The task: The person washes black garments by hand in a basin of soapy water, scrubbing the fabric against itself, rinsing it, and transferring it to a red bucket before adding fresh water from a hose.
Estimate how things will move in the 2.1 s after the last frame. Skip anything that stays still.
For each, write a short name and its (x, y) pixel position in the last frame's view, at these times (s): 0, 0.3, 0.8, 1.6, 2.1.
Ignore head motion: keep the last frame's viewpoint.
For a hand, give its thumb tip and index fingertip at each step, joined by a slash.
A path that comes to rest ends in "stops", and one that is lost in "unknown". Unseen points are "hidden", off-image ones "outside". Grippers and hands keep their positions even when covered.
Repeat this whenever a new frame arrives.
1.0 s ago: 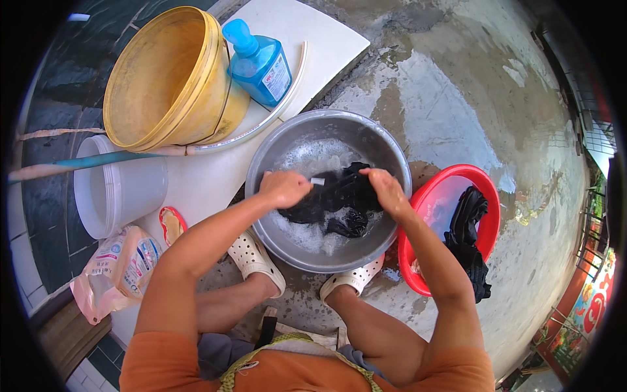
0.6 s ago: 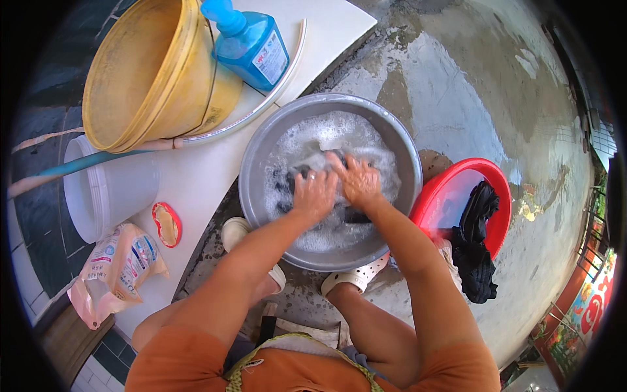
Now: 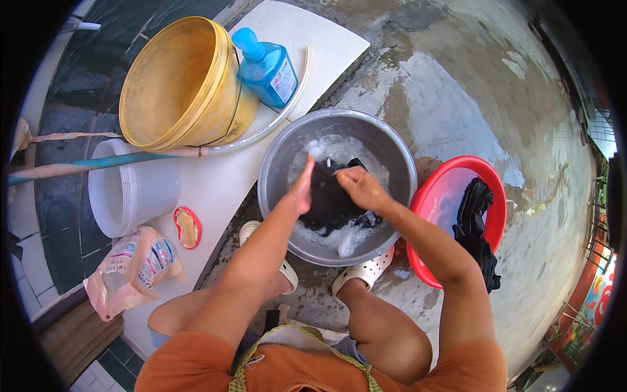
wet black garment: (331, 199) (356, 195) (343, 216) (330, 197) (346, 204)
left hand: (309, 153)/(336, 170) (343, 173)/(352, 183) (346, 198)/(352, 203) (327, 144)/(320, 138) (338, 162)/(350, 173)
right hand: (338, 179)/(333, 178) (317, 229)/(348, 190) (347, 165)/(339, 186) (353, 151)/(358, 142) (319, 216)/(342, 177)

